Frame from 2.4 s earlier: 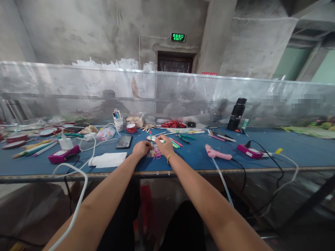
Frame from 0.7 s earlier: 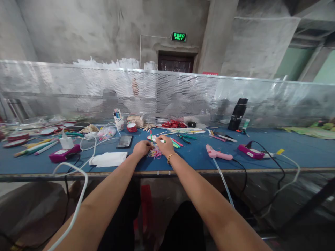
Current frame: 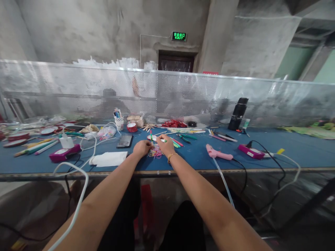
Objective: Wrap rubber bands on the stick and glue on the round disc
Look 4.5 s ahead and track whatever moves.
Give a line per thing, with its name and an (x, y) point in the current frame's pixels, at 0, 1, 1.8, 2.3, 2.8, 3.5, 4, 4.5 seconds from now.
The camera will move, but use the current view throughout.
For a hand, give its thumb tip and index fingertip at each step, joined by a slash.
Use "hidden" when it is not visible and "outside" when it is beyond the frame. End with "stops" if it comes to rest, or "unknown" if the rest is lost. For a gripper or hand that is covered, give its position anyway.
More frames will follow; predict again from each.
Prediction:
white marker with green tip: (162, 140) (161, 141) (162, 140) (161, 140) (170, 135) (171, 141) (167, 140) (165, 140)
right hand: (158, 137)/(158, 142) (157, 138)/(158, 142) (158, 138)/(158, 142) (158, 139)/(157, 142) (172, 134)/(169, 134) (173, 141)/(171, 140) (168, 141)/(168, 141) (165, 136)/(163, 136)

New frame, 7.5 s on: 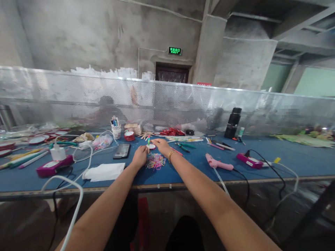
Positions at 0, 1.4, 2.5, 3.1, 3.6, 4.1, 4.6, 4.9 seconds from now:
wooden stick with red and green bands: (148, 144) (149, 140) (155, 144) (151, 139) (149, 143) stops
pink hot glue gun: (217, 163) (217, 163) (217, 163) (215, 162) (215, 160) (176, 159) (165, 160) (165, 160)
left hand: (147, 148)/(149, 154) (154, 147)/(153, 149) (156, 146)/(155, 149) (152, 141)/(152, 140) (151, 141)/(153, 144) stops
right hand: (151, 140)/(149, 142) (149, 142)/(148, 143) (154, 141)/(154, 144) (225, 164)/(219, 162) (220, 165)/(215, 157) (174, 164)/(173, 164) (166, 165)/(161, 163) (164, 167)/(162, 164)

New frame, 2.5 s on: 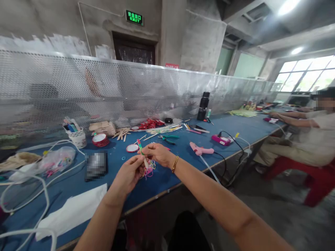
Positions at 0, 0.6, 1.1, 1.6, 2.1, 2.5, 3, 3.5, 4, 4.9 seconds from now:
wooden stick with red and green bands: (142, 153) (134, 147) (132, 151) (133, 152) (135, 152) (135, 154) stops
pink hot glue gun: (200, 150) (199, 151) (198, 149) (170, 164) (159, 169) (157, 169) stops
left hand: (145, 156)/(143, 159) (137, 149)/(137, 148) (134, 147)/(137, 150) (135, 150)/(137, 149) (137, 150)/(137, 152) (137, 150)/(135, 152) stops
right hand: (141, 150)/(141, 152) (208, 152)/(202, 150) (204, 153)/(198, 146) (172, 172)/(168, 171) (163, 178)/(156, 175) (161, 179)/(155, 174) (158, 177)/(154, 174) (158, 176)/(154, 174) (158, 176)/(155, 173) (159, 177)/(155, 176)

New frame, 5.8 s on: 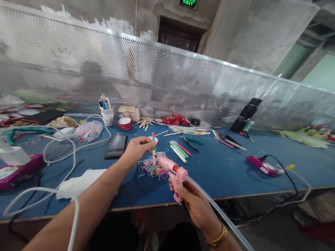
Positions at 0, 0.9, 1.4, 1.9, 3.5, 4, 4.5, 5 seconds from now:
wooden stick with red and green bands: (154, 147) (152, 146) (149, 142) (150, 143) hidden (141, 137) (141, 137) (136, 117)
pink hot glue gun: (175, 170) (175, 171) (189, 174) (232, 167) (232, 174) stops
round white disc with red rim: (153, 140) (153, 140) (153, 140) (153, 140) (153, 140) (153, 140) (151, 140) (160, 133)
left hand: (158, 143)/(154, 146) (157, 141)/(152, 145) (154, 138)/(149, 141) (155, 139)/(150, 142) unknown
right hand: (176, 184)/(172, 179) (177, 185)/(171, 176) (196, 187)/(189, 175) (239, 173)/(236, 165) (141, 151)/(137, 145) (161, 142)/(162, 137) (146, 142)/(153, 138) (157, 139)/(163, 127)

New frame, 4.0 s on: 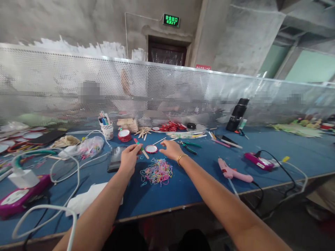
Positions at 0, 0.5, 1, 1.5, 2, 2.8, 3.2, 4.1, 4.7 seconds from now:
wooden stick with red and green bands: (141, 148) (141, 148) (135, 130) (139, 136) (142, 137) stops
round white disc with red rim: (151, 149) (151, 149) (158, 141) (152, 149) stops
left hand: (144, 144)/(142, 146) (143, 143)/(142, 144) (141, 129)/(140, 132) (144, 133)/(142, 136) (146, 136)/(145, 139) (148, 136)/(146, 139) stops
right hand: (160, 150)/(161, 145) (146, 151)/(153, 147) (156, 147)/(160, 136) (151, 158)/(156, 143) stops

